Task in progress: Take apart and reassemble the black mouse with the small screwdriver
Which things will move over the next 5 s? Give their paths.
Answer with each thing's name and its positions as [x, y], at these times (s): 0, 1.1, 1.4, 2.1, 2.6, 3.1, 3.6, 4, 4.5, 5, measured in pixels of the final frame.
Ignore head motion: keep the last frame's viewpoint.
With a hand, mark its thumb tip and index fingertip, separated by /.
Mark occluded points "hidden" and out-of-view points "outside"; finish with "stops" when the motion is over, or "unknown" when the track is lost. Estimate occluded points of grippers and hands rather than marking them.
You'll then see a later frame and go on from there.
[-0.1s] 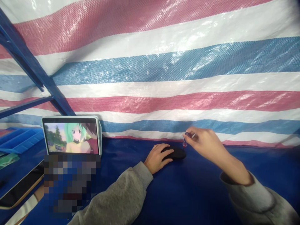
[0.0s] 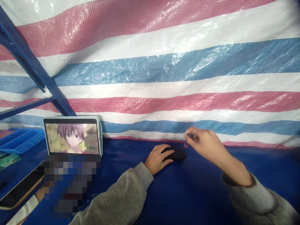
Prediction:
right hand: [187, 136]/[186, 137] [184, 137]/[184, 139] [186, 137]/[182, 137] [189, 138]/[182, 137] [184, 137]/[186, 141] [189, 140]/[183, 139] [184, 137]/[183, 138] [189, 139]/[187, 141] [184, 137]/[185, 139] [180, 138]/[184, 140]

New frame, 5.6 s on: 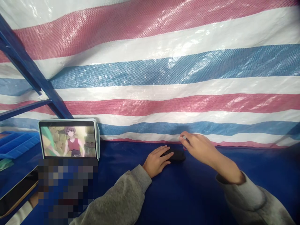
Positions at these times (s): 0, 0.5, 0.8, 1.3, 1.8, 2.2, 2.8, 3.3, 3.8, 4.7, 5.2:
right hand: [182, 138]/[181, 140] [184, 137]/[183, 140] [182, 131]/[181, 126] [181, 131]/[181, 138] [194, 133]/[183, 141] [187, 133]/[183, 134] [184, 136]/[180, 134] [184, 135]/[182, 130] [189, 130]/[185, 138] [190, 132]/[183, 134] [183, 135]/[178, 133]

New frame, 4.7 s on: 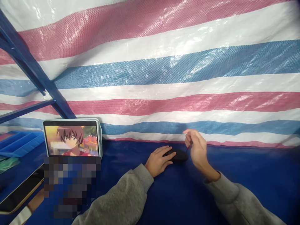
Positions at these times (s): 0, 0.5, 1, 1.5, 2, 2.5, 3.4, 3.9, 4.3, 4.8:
small screwdriver with clear and red handle: [189, 146] [190, 145] [192, 148] [193, 148] [191, 147] [192, 147] [184, 169] [175, 178] stops
left hand: [173, 162]/[176, 153] [172, 162]/[179, 155] [173, 163]/[180, 157] [173, 163]/[180, 156] [172, 162]/[180, 156] [172, 163]/[179, 156] [170, 160]/[175, 151] [168, 152]/[171, 149] [168, 154]/[171, 151] [168, 154]/[170, 154]
right hand: [192, 132]/[185, 133] [186, 134]/[180, 132] [190, 138]/[179, 129] [188, 140]/[182, 130] [188, 137]/[190, 140] [187, 138]/[187, 138] [187, 163]/[186, 166] [178, 161]/[176, 149] [177, 158]/[177, 150] [177, 158]/[177, 150]

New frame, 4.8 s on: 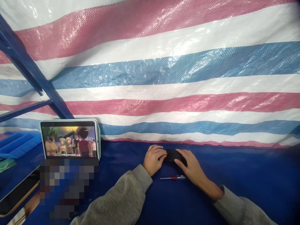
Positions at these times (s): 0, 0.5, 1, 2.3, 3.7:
left hand: [166, 155]/[169, 155] [166, 155]/[169, 156] [166, 154]/[169, 155] [166, 154]/[169, 153] [170, 163]/[171, 152]

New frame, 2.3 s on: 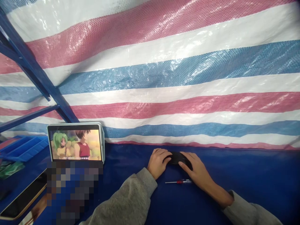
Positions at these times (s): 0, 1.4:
left hand: [170, 157]/[173, 155] [175, 166]/[176, 155]

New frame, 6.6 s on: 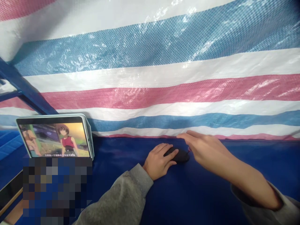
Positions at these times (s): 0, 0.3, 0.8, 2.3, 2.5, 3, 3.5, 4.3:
right hand: [192, 143]/[179, 141] [191, 143]/[178, 141] [195, 140]/[182, 135] [192, 139]/[181, 136] [190, 138]/[182, 138] [190, 140]/[182, 138] stops

